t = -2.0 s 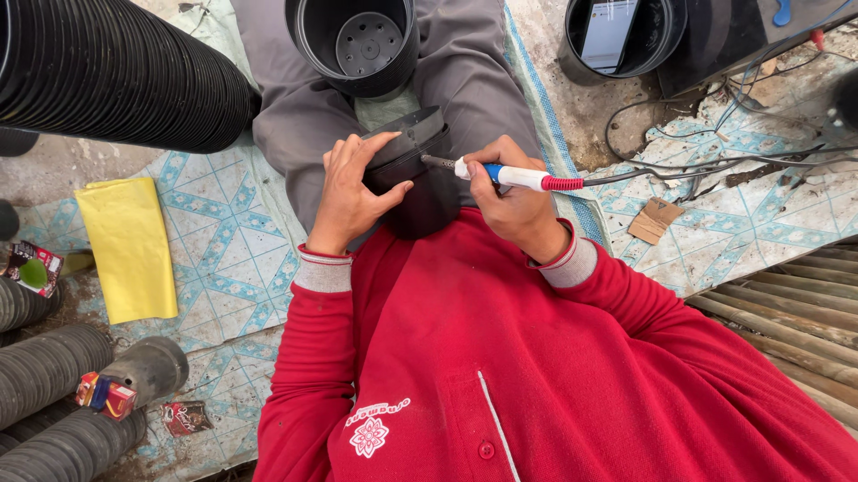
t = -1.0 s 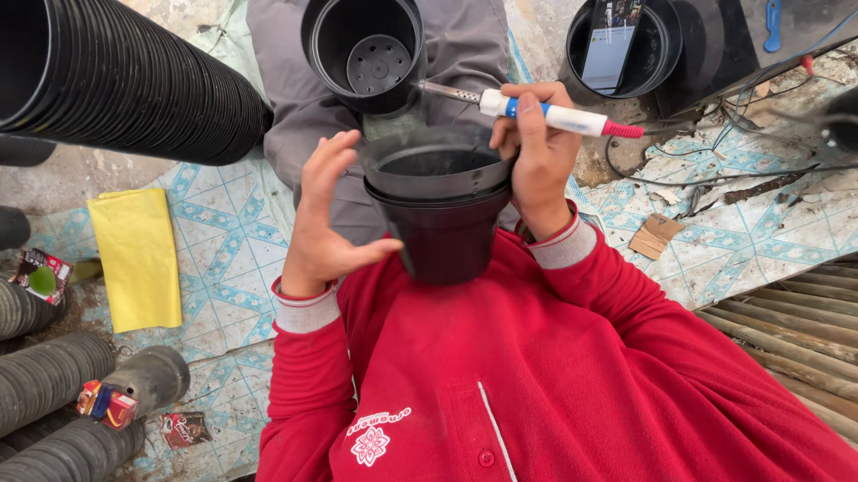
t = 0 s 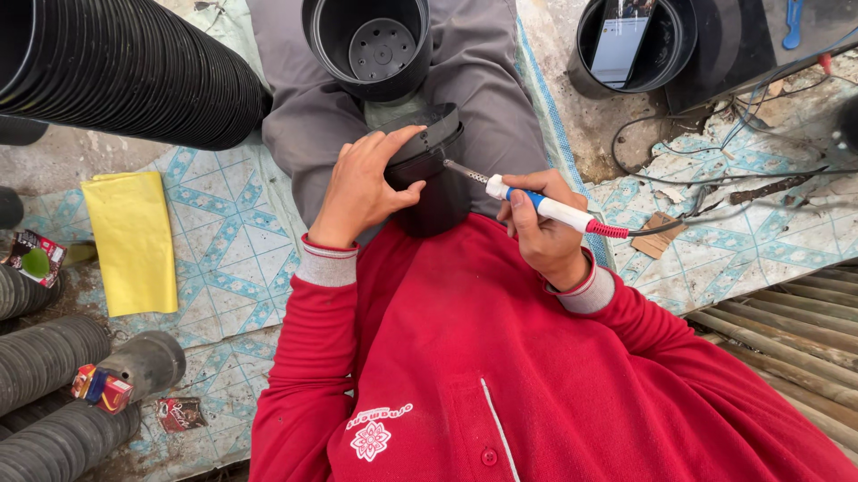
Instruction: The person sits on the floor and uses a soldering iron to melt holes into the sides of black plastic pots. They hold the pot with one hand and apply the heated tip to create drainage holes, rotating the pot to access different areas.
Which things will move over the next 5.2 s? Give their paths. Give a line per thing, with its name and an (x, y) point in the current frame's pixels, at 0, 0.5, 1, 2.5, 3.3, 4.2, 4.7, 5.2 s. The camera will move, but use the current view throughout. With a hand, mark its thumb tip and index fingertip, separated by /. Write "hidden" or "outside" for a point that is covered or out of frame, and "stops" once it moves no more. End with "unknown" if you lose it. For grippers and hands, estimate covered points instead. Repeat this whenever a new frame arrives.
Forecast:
white and blue soldering iron: (526, 198) (523, 198) (523, 200) (500, 207) (540, 104) (551, 165) (536, 195) (518, 205)
black plastic pot: (433, 187) (433, 191) (434, 191) (428, 193) (454, 242) (436, 190) stops
dusty dark grey pot with rim holes: (424, 135) (424, 137) (425, 136) (418, 138) (450, 151) (431, 136) stops
left hand: (419, 186)/(418, 126) (420, 187)/(419, 127) (420, 187)/(420, 128) (420, 193)/(421, 139) (381, 223)/(373, 133) (438, 196)/(429, 133) (439, 187)/(424, 129) (437, 185)/(423, 126)
right hand: (518, 189)/(512, 184) (511, 189)/(506, 184) (509, 190)/(505, 184) (482, 193)/(483, 187) (566, 89)/(537, 88) (546, 161)/(540, 145) (528, 187)/(520, 179) (508, 194)/(502, 189)

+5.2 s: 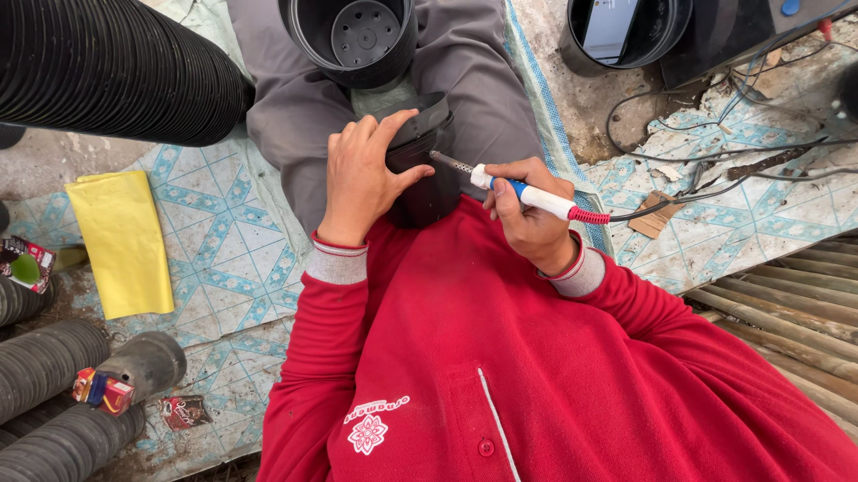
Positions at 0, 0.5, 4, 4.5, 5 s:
white and blue soldering iron: (511, 187) (508, 192) (555, 177) (554, 177) (587, 162)
black plastic pot: (424, 181) (424, 180) outside outside hidden
right hand: (500, 176)/(494, 171) (493, 179)/(490, 173) (553, 168)/(538, 165) (549, 168)/(535, 167) (588, 151)/(571, 148)

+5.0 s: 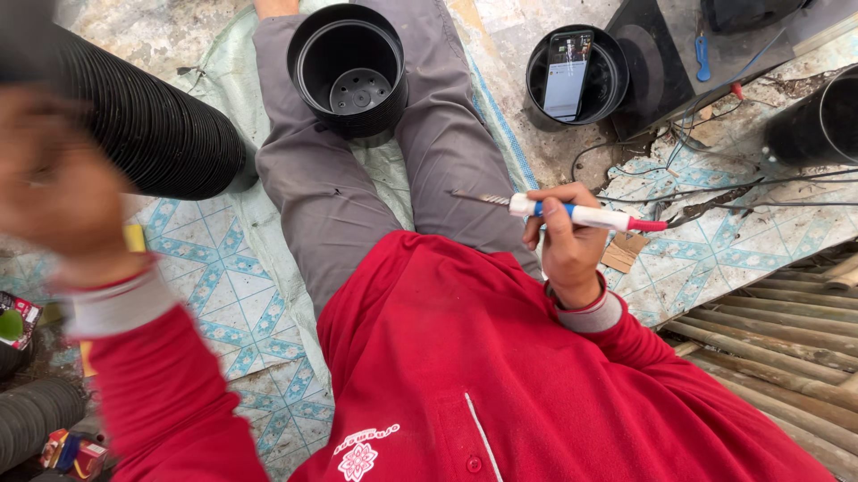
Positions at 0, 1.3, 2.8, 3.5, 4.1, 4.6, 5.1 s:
black plastic pot: (349, 71) (366, 113) (374, 225) (407, 251) (403, 244) (414, 237) (413, 237)
dusty dark grey pot with rim holes: hidden (351, 92) (336, 179) (399, 197) (391, 189) (402, 184) (402, 183)
right hand: (552, 201)/(538, 198) (564, 200)/(549, 200) (565, 203)/(551, 199) (552, 206)/(537, 203) (556, 207)/(540, 205) (550, 209)/(536, 207) (539, 215)/(528, 212)

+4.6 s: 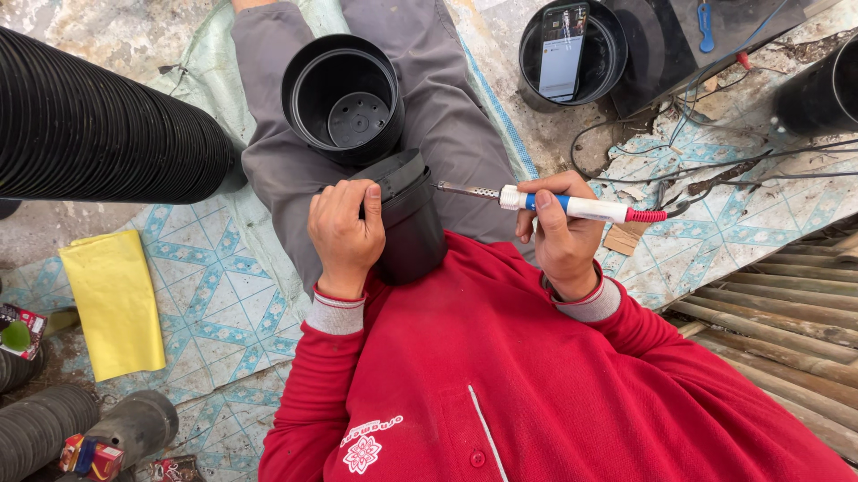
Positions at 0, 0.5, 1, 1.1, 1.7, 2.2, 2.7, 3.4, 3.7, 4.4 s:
white and blue soldering iron: (544, 202) (537, 209) (530, 212) (530, 212) (528, 215) (528, 215) (513, 229) (503, 225) (499, 224) (485, 225)
left hand: (377, 182)/(374, 192) (371, 178)/(371, 184) (373, 179)/(375, 180) (376, 180)/(376, 178) (398, 227)/(381, 174) (398, 229)/(381, 176) (400, 227)/(383, 173) (404, 227)/(388, 174) (401, 229)/(387, 176) (398, 232)/(384, 180)
right hand: (545, 193)/(530, 191) (534, 200)/(522, 197) (525, 204)/(514, 201) (524, 204)/(512, 201) (522, 207)/(511, 204) (521, 206)/(510, 204) (503, 216)/(493, 215) (491, 214)/(484, 213) (482, 212)/(478, 212) (464, 214)/(465, 212)

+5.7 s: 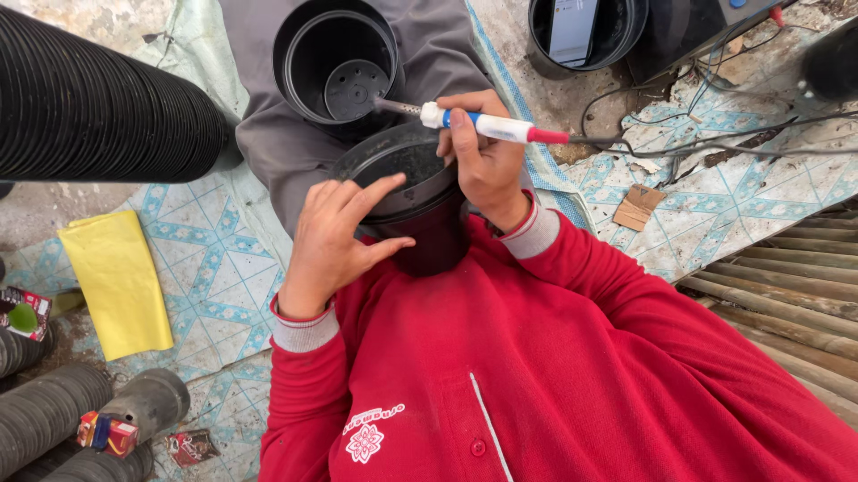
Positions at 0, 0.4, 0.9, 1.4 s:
white and blue soldering iron: (464, 120) (534, 172) (549, 210) (520, 222)
black plastic pot: (420, 228) (405, 215) (400, 211) (399, 212)
dusty dark grey pot with rim holes: (395, 170) (379, 158) (372, 158) (371, 159)
left hand: (411, 241)/(397, 175) (410, 224)/(401, 171) (406, 218)/(392, 159) (404, 216)/(389, 153)
right hand: (458, 114)/(449, 103) (527, 164)/(520, 154) (543, 199)/(532, 194) (511, 210)/(503, 207)

